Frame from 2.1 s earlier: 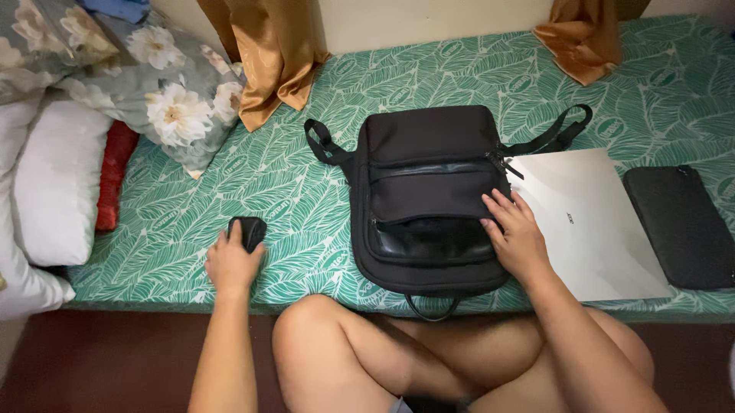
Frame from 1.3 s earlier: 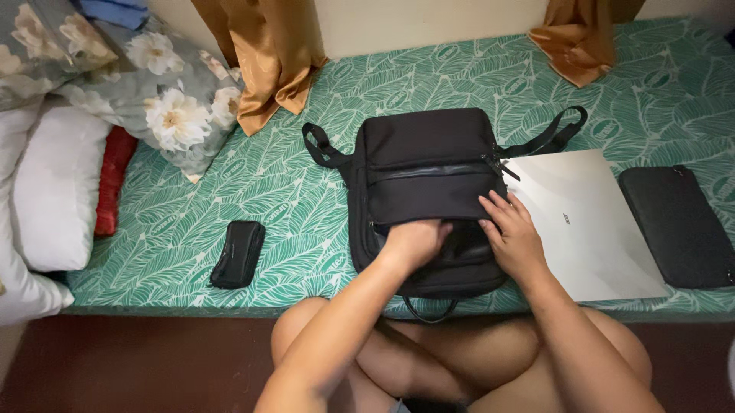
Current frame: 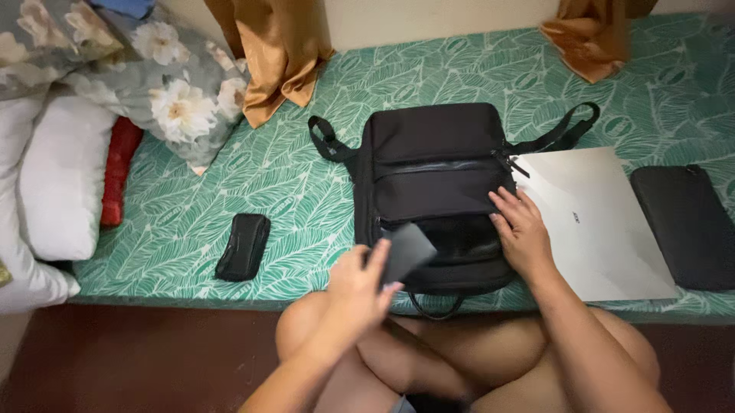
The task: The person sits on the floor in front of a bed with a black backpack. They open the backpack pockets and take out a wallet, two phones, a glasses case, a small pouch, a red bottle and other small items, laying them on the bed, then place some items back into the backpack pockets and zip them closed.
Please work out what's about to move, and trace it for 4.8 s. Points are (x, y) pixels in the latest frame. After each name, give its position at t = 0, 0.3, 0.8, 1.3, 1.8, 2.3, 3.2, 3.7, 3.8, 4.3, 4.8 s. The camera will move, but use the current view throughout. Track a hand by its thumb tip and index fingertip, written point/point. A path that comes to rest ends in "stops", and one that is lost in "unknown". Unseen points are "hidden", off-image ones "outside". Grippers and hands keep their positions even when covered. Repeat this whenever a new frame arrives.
black phone: (396, 258) (297, 233) (286, 245) stops
left hand: (397, 288)/(382, 241) (314, 249)/(282, 223) (307, 249)/(271, 232) (432, 248)/(441, 230) (453, 217)/(439, 195) (462, 244)/(445, 211) (350, 243)/(311, 217) (378, 216)/(359, 187) (411, 225)/(397, 190) (443, 248)/(436, 214) (441, 247)/(435, 214)
right hand: (492, 217)/(492, 196) (492, 217)/(491, 196) (492, 216)/(491, 195) (493, 216)/(490, 196) (491, 217)/(489, 196) (492, 216)/(489, 196) (492, 217)/(490, 198) (487, 226)/(479, 205) (487, 229)/(478, 211) (497, 182)/(505, 173) (470, 168)/(477, 168)

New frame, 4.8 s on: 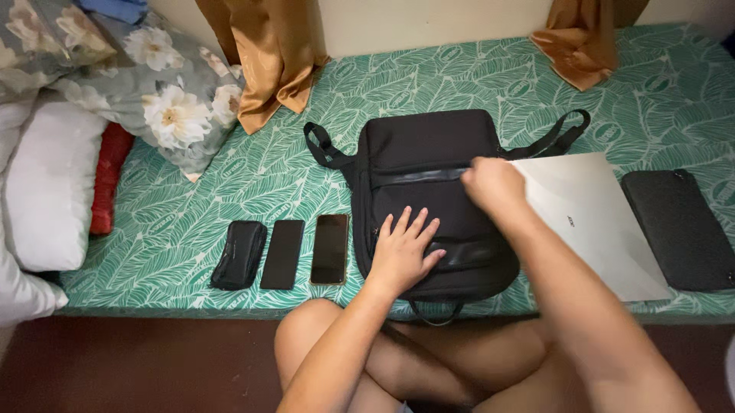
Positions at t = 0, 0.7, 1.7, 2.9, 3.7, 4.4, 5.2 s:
beige glasses case: hidden hidden hidden (269, 171) (264, 183) (262, 189) (262, 189)
left hand: (442, 252)/(435, 219) (441, 250)/(435, 226) (441, 174)/(428, 157) (273, 195)/(251, 179) (291, 190)/(269, 173) (453, 175)/(443, 172) (435, 191)/(438, 170)
right hand: (470, 173)/(476, 172) (379, 181)/(392, 178) (447, 225)/(453, 201) stops

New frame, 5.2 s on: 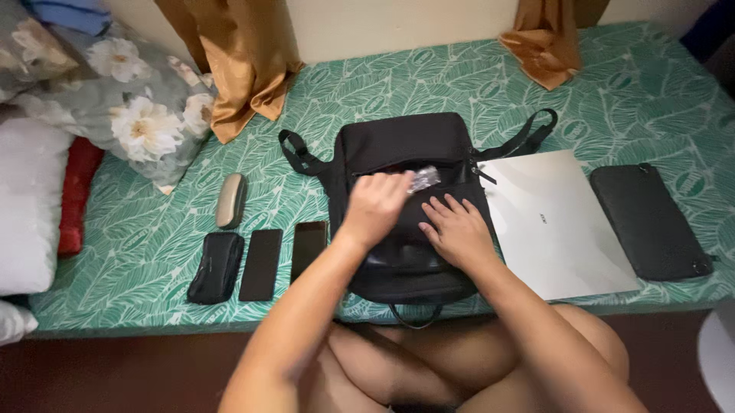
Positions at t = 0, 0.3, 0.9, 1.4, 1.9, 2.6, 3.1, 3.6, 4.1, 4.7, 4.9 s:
small clear packet with white sticks: (420, 180) (276, 173) (257, 203) (248, 206) stops
square orange makeup compact: hidden hidden hidden hidden hidden (383, 190) (281, 195) stops
red bottle: hidden hidden hidden hidden hidden hidden hidden hidden hidden (411, 169) (406, 189)
left hand: (403, 194)/(405, 173) (284, 187)/(273, 174) (262, 205)/(254, 203) (402, 181)/(394, 180) (394, 170)/(385, 167) (381, 218)/(373, 185) (297, 205)/(278, 189) (373, 226)/(353, 200) (388, 245)/(372, 220) stops
right hand: (422, 226)/(426, 204) (422, 227)/(426, 205) (422, 225)/(426, 203) (423, 226)/(427, 204) (422, 226)/(426, 205) (423, 226)/(427, 205) (421, 225)/(425, 204) (422, 226)/(426, 204) (415, 190)/(417, 167) (412, 175)/(421, 171) (425, 205)/(427, 183)

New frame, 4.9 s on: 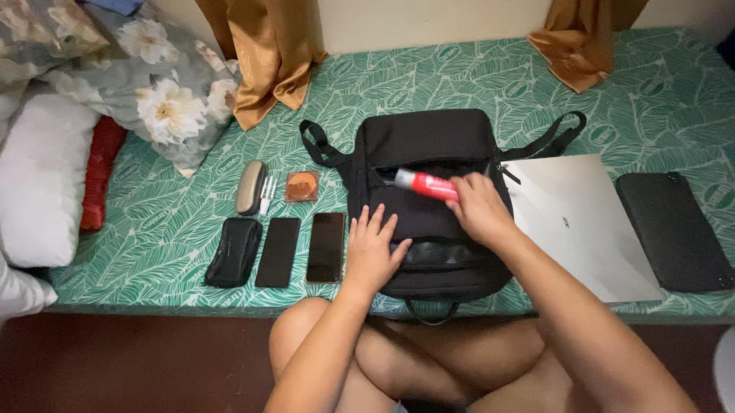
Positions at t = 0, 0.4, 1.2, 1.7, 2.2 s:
red bottle: (430, 186) (435, 214) (328, 184) (337, 183) (337, 183)
left hand: (409, 243)/(392, 214) (420, 231)/(417, 198) (338, 192)/(316, 192) (412, 163)/(392, 135) (428, 176)/(410, 152)
right hand: (449, 203)/(451, 180) (455, 228)/(452, 199) (458, 227)/(472, 190) (452, 163)/(460, 136) (439, 173)/(447, 148)

